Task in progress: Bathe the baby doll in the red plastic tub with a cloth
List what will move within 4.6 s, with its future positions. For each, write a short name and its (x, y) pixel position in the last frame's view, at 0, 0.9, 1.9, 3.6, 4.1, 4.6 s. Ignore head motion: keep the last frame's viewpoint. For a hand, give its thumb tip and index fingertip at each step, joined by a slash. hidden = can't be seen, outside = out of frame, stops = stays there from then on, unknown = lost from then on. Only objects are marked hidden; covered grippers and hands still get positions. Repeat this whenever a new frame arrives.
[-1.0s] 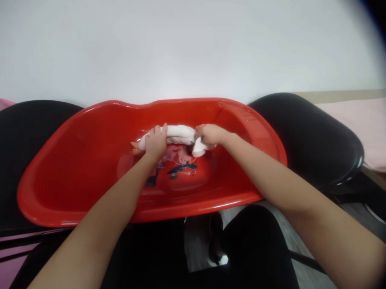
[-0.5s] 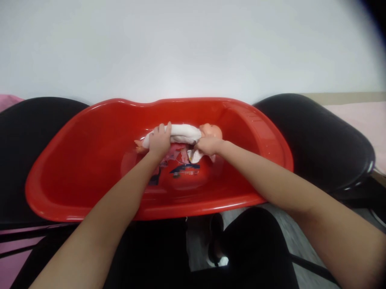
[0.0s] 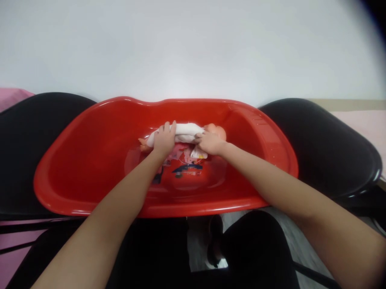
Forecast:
small white washcloth: (198, 151) (195, 141) (193, 143) (192, 143) (195, 141) (181, 146)
right hand: (199, 144)/(196, 147) (200, 133)/(204, 132) (192, 146)/(189, 141) (187, 153)/(188, 150) (203, 137)/(202, 133) (179, 144)/(185, 146)

